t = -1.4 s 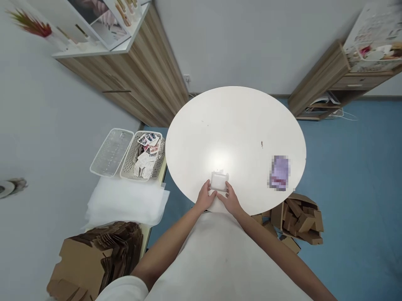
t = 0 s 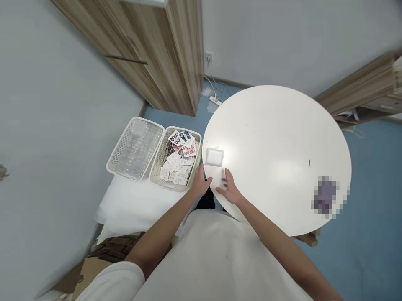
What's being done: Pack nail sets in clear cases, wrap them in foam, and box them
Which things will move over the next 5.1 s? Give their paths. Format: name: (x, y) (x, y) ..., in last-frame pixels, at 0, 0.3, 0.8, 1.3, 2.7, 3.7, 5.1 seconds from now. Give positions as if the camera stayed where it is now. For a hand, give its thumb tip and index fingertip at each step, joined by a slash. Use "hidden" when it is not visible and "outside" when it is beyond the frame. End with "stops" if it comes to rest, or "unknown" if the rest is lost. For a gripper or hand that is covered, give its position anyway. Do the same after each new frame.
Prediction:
flat brown cardboard box blank: (93, 273) (93, 273) (93, 273) (93, 273) (131, 258) (149, 253) (261, 194)
left hand: (211, 177)/(203, 163) (219, 189)/(215, 178) (221, 245)/(213, 224) outside outside outside (250, 220)/(247, 207)
right hand: (217, 191)/(227, 170) (233, 208)/(238, 184) (240, 228)/(233, 215) outside outside outside (321, 242)/(310, 225)

